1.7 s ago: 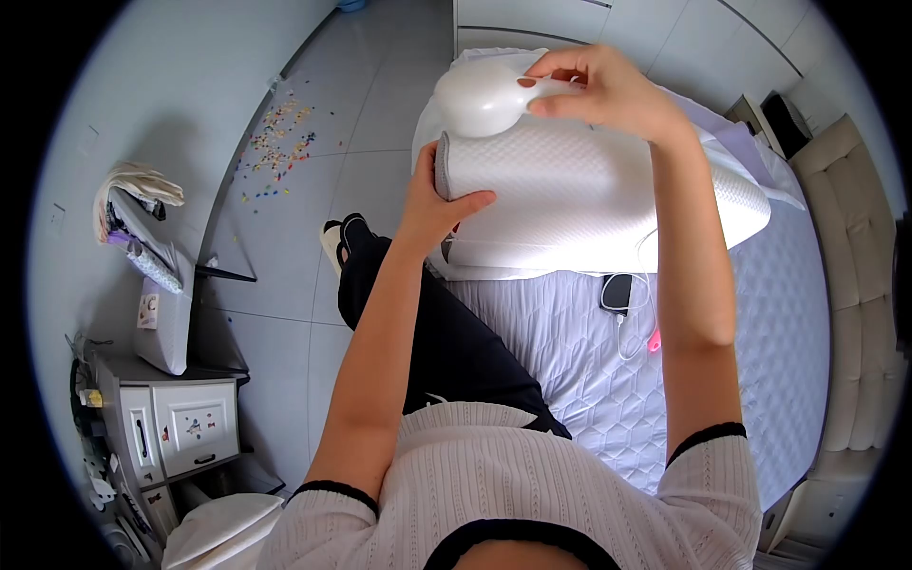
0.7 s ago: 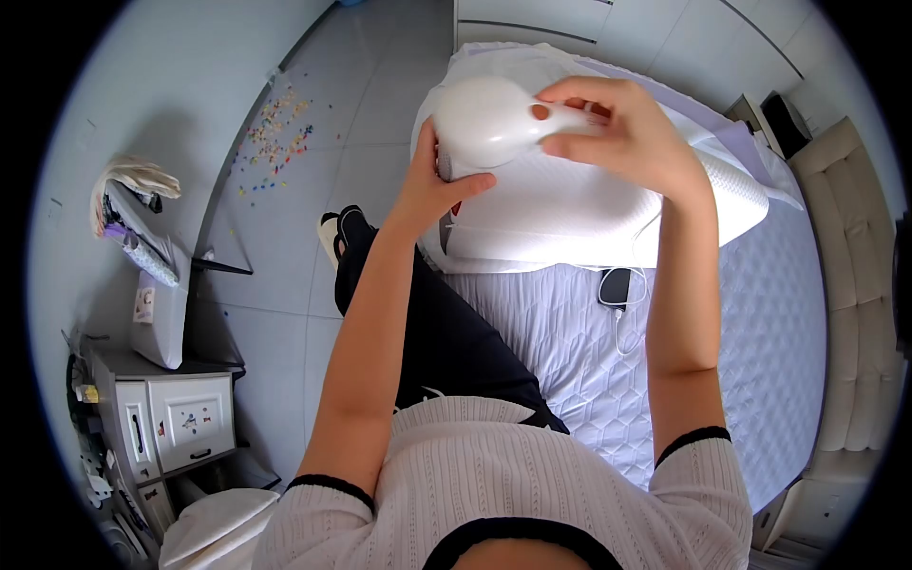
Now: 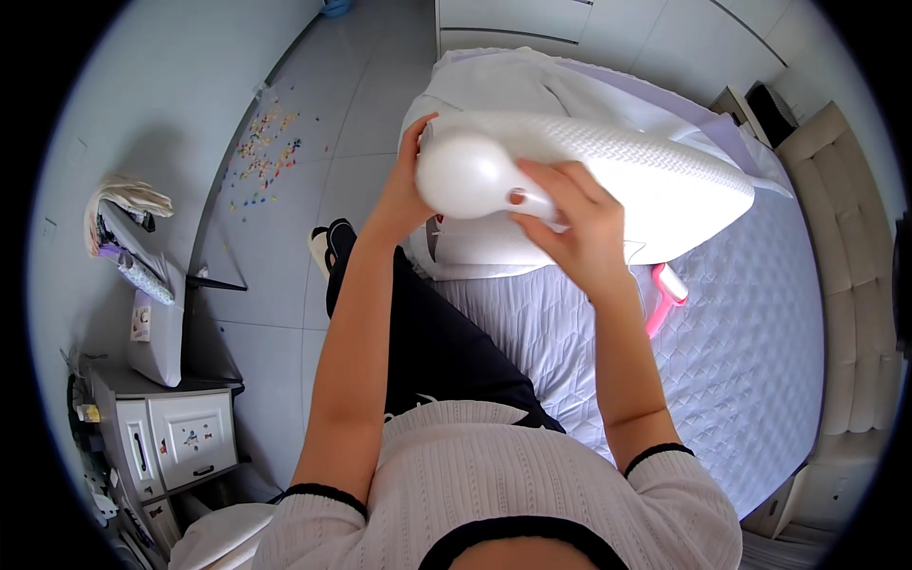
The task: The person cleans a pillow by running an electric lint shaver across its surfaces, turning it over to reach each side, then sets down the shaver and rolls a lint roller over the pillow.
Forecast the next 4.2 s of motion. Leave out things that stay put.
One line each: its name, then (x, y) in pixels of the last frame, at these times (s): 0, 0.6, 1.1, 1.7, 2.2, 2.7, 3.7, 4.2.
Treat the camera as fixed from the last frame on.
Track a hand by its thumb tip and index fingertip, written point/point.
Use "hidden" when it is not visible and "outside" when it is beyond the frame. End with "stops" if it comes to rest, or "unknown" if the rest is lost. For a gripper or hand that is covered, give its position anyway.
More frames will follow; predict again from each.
white electric lint shaver: (486, 182) (551, 206) (619, 151) (466, 141) (644, 148) (458, 113) (500, 100) (649, 128)
white quilted pillow: (584, 177) (584, 183) (581, 191) (615, 196) (563, 191) (581, 199) (582, 197) (593, 195)
left hand: (467, 192)/(438, 115) (470, 202)/(439, 121) (474, 190)/(437, 118) (479, 190)/(444, 134) (480, 194)/(436, 138) (481, 197)/(428, 139) (481, 198)/(389, 135) (514, 191)/(502, 102)
right hand: (525, 217)/(529, 168) (570, 238)/(583, 193) (643, 191)/(654, 150) (507, 165)/(512, 137) (664, 170)/(667, 147) (497, 120)/(501, 94) (525, 93)/(534, 94) (673, 136)/(674, 135)

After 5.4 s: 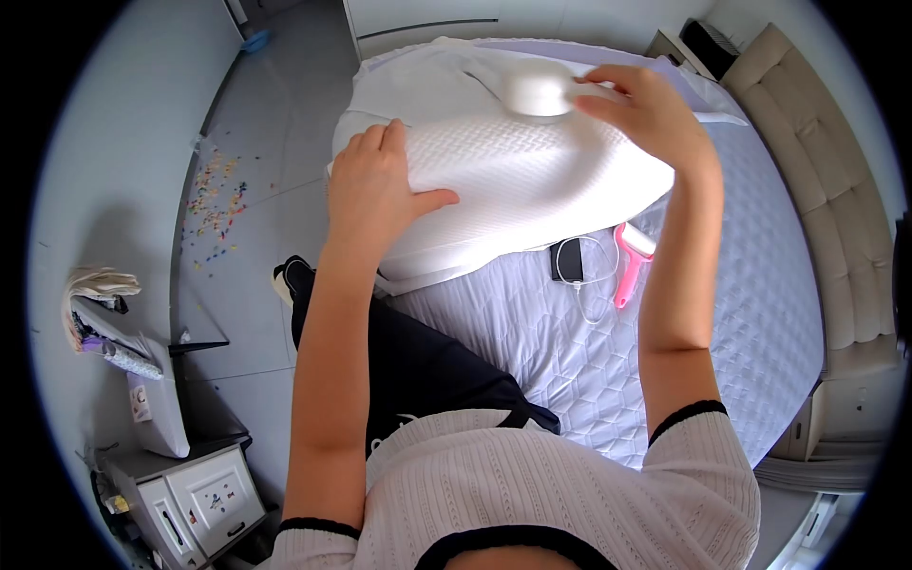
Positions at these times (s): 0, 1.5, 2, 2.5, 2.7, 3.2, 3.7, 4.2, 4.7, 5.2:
white electric lint shaver: (556, 93) (614, 115) (552, 132) (477, 162) (513, 157) (557, 145) (591, 166) (503, 199) (549, 161) (490, 91)
white quilted pillow: (506, 185) (512, 178) (509, 181) (532, 163) (534, 162) (521, 173) (523, 172) (531, 163) (514, 177) (506, 187)
left hand: (444, 198)/(396, 126) (438, 188)/(395, 124) (434, 190)/(390, 126) (437, 185)/(399, 127) (434, 187)/(395, 124) (429, 190)/(390, 121) (412, 202)/(396, 115) stops
right hand: (577, 105)/(585, 87) (622, 145)/(637, 131) (569, 182)/(589, 140) (504, 219)/(529, 165) (528, 215)/(555, 167) (553, 206)/(583, 164) (557, 207)/(590, 187) (501, 237)/(526, 204) (536, 207)/(571, 173) (517, 109)/(536, 91)

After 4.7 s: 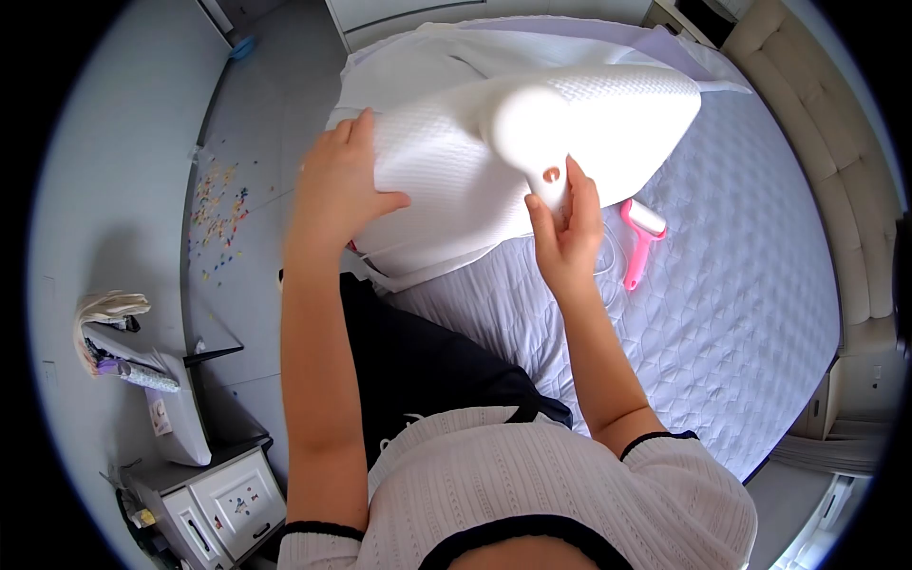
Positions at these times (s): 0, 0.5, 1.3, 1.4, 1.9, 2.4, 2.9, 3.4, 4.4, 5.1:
white electric lint shaver: (537, 144) (459, 76) (450, 71) (425, 92) (439, 109) (660, 81) (679, 89) (513, 85) (508, 82) (515, 75)
left hand: (395, 200)/(370, 114) (402, 196)/(361, 129) (400, 192)/(355, 128) (401, 191)/(356, 126) (404, 191)/(363, 127) (445, 171)/(407, 91) (477, 186)/(442, 121) (475, 198)/(439, 126) (480, 202)/(427, 133) (475, 193)/(423, 126)
right hand: (527, 195)/(562, 155) (490, 91)/(510, 70) (479, 94)/(486, 68) (469, 110)/(475, 83) (485, 131)/(488, 94) (675, 102)/(683, 88) (697, 105)/(703, 95) (556, 75)/(559, 61) (536, 66)/(542, 62) (549, 72)/(559, 54)

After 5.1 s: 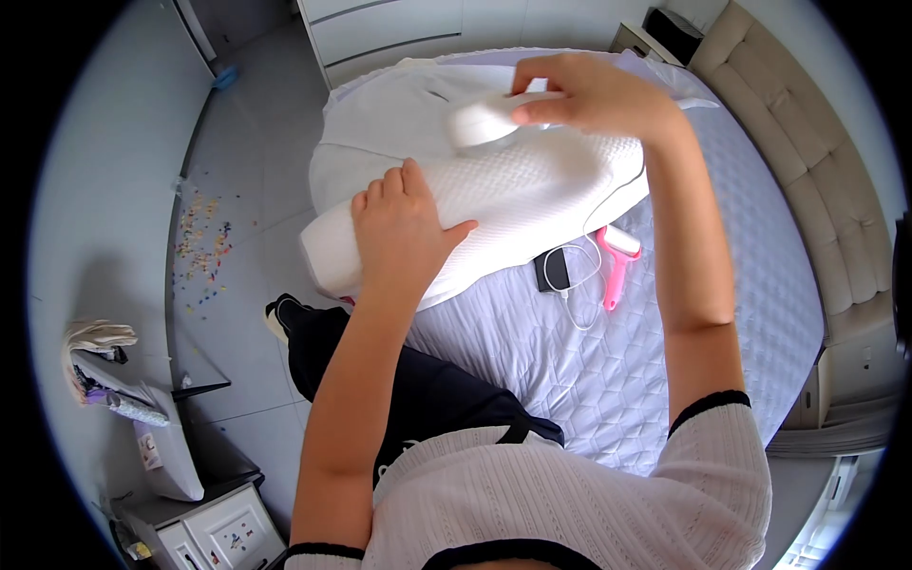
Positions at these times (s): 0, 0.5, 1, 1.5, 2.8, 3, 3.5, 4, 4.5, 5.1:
white electric lint shaver: (497, 118) (594, 97) (529, 109) (487, 132) (636, 131) (561, 145) (615, 152) (587, 168) (560, 185) (504, 215)
white quilted pillow: (476, 211) (484, 199) (481, 202) (482, 201) (490, 193) (492, 190) (493, 192) (497, 186) (495, 185) (515, 177)
left hand: (461, 228)/(413, 166) (457, 218)/(412, 163) (456, 217)/(410, 164) (455, 216)/(407, 164) (453, 207)/(408, 159) (452, 208)/(408, 159) (454, 213)/(407, 157) (453, 212)/(407, 152) (454, 212)/(410, 153) (440, 211)/(419, 161)
right hand: (528, 115)/(536, 96) (609, 108)/(619, 93) (556, 124)/(562, 103) (523, 141)/(523, 115) (638, 161)/(653, 145) (568, 189)/(586, 159) (618, 193)/(638, 173) (567, 205)/(596, 188) (545, 217)/(574, 199) (512, 247)/(535, 205)

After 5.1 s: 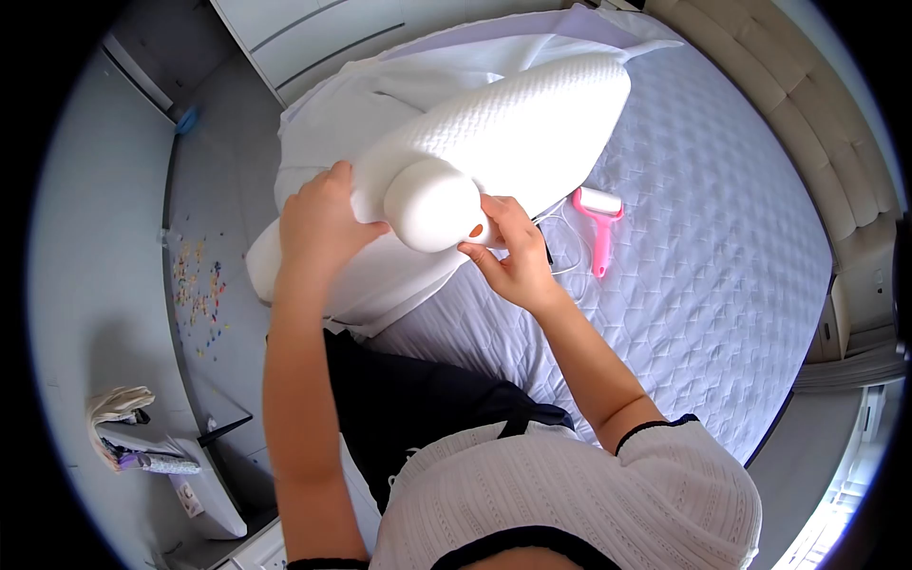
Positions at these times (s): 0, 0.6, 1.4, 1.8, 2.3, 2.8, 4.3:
white electric lint shaver: (445, 211) (569, 133) (388, 203) (556, 126) (365, 205) (522, 99) (461, 98)
white quilted pillow: (453, 165) (394, 190) (400, 198) (380, 212) (395, 199) (378, 213) (379, 220)
left hand: (382, 221)/(349, 175) (320, 245)/(290, 172) (371, 241)/(321, 174) (359, 235)/(305, 169) (351, 234)/(291, 182) (360, 238)/(296, 191) (363, 255)/(299, 206)
right hand: (462, 242)/(474, 194) (547, 176)/(569, 153) (427, 253)/(429, 188) (569, 174)/(586, 129) (423, 241)/(402, 181) (545, 128)/(555, 103) (495, 106)/(498, 77)

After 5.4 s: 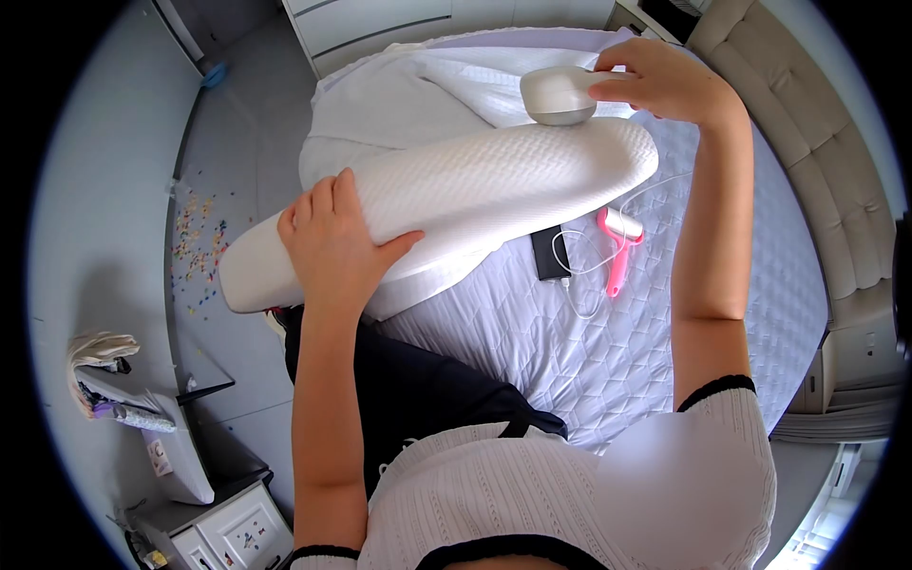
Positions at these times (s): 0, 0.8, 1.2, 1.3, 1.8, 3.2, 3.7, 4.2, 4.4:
white electric lint shaver: (573, 93) (535, 95) (537, 104) (542, 100) (647, 101) (540, 84) (644, 84) (554, 80) (602, 76)
white quilted pillow: (437, 199) (441, 200) (454, 204) (455, 203) (457, 194) (448, 199) (444, 187) stops
left hand: (404, 237)/(348, 173) (411, 239)/(347, 168) (509, 220)/(469, 135) (506, 219)/(466, 138) (495, 207)/(456, 134) (488, 186)/(443, 135) (485, 170)/(435, 127) stops
right hand: (587, 87)/(596, 75) (552, 94)/(569, 82) (565, 103)/(580, 86) (568, 101)/(582, 83) (667, 102)/(677, 105) (576, 102)/(576, 72) (662, 99)/(667, 83) (585, 99)/(587, 72) (624, 97)/(628, 73)

